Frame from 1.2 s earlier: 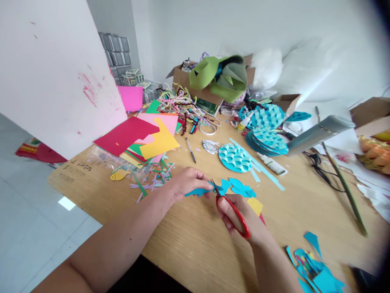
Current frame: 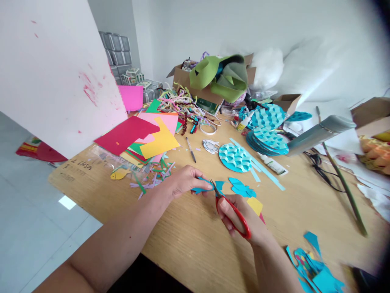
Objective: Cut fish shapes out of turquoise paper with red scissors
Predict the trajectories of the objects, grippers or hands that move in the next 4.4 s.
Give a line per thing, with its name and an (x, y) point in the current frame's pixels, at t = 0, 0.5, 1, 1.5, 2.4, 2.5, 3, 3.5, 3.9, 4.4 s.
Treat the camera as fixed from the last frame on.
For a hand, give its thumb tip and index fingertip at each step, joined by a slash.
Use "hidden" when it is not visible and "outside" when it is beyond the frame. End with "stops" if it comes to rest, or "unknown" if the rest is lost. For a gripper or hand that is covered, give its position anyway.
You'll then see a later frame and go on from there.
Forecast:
red scissors: (229, 208) (228, 209) (229, 210) (229, 210) (231, 200) (231, 199) (230, 199) (235, 197) (246, 192) (246, 192)
turquoise paper fish cutout: (205, 186) (206, 187) (206, 188) (205, 187) (210, 183) (210, 184) (213, 181) stops
left hand: (214, 188)/(209, 192) (215, 190)/(209, 194) (214, 191)/(208, 195) (215, 191)/(208, 194) (217, 173)/(218, 176) (218, 173)/(218, 176) (220, 179)/(219, 180) (218, 174)/(215, 173) (217, 187)/(213, 172) (209, 176)/(208, 166)
right hand: (217, 200)/(224, 220) (217, 202)/(221, 219) (218, 201)/(223, 222) (215, 202)/(224, 221) (210, 189)/(216, 191) (210, 189)/(217, 193) (208, 190)/(216, 193) (215, 189)/(222, 189) (229, 181)/(232, 186) (231, 179)/(232, 186)

